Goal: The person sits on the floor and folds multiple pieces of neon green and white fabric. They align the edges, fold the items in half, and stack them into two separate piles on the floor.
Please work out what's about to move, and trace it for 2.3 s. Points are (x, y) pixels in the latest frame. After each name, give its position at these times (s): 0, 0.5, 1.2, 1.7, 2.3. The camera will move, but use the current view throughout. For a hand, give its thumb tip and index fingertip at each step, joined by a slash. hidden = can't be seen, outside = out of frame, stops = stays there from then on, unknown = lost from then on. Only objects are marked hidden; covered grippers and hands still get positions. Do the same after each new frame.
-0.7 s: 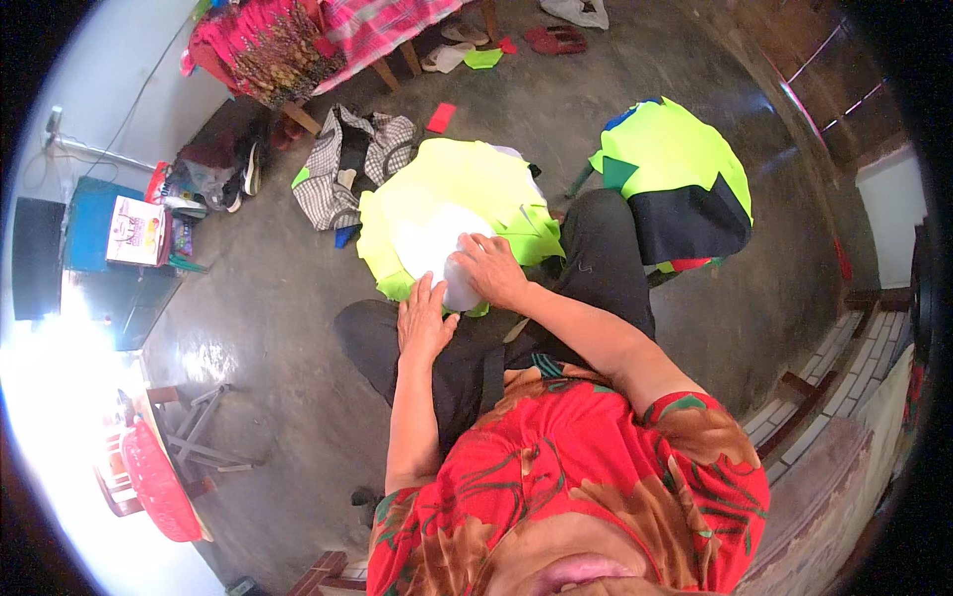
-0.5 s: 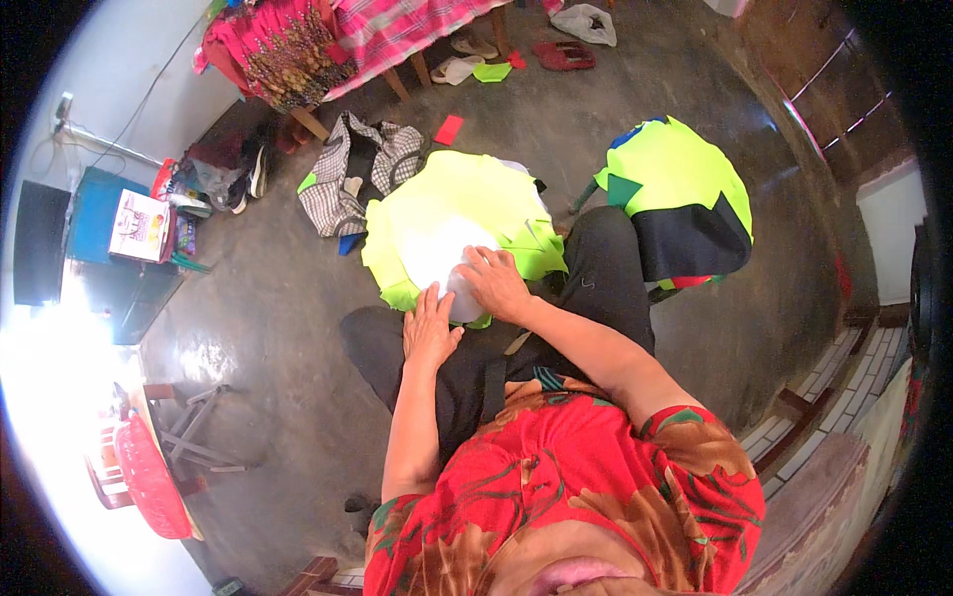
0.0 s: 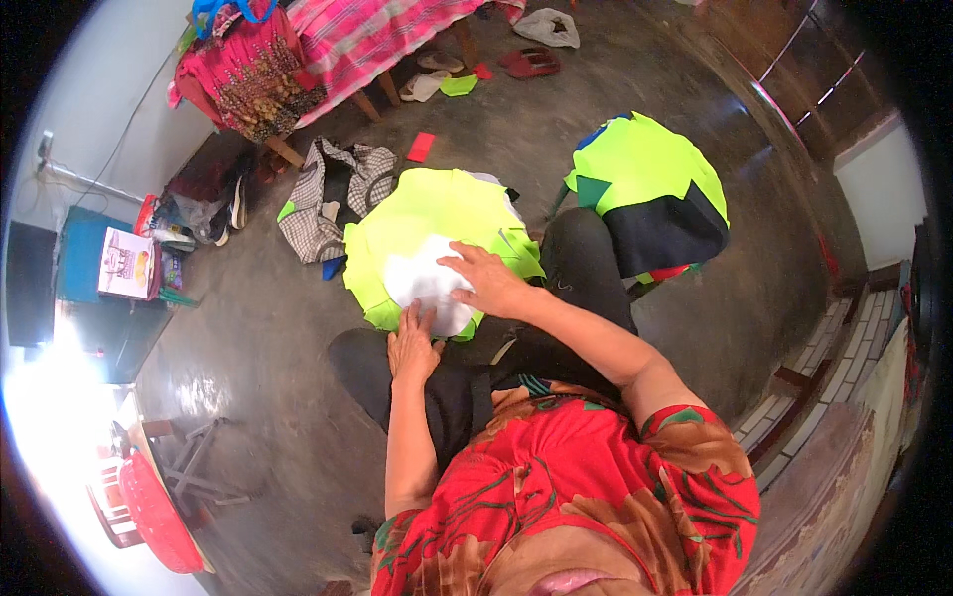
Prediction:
right hand: (459, 294)/(446, 262) (657, 180)/(671, 155) (662, 199)/(666, 184) (655, 213)/(664, 187) (662, 210)/(666, 197)

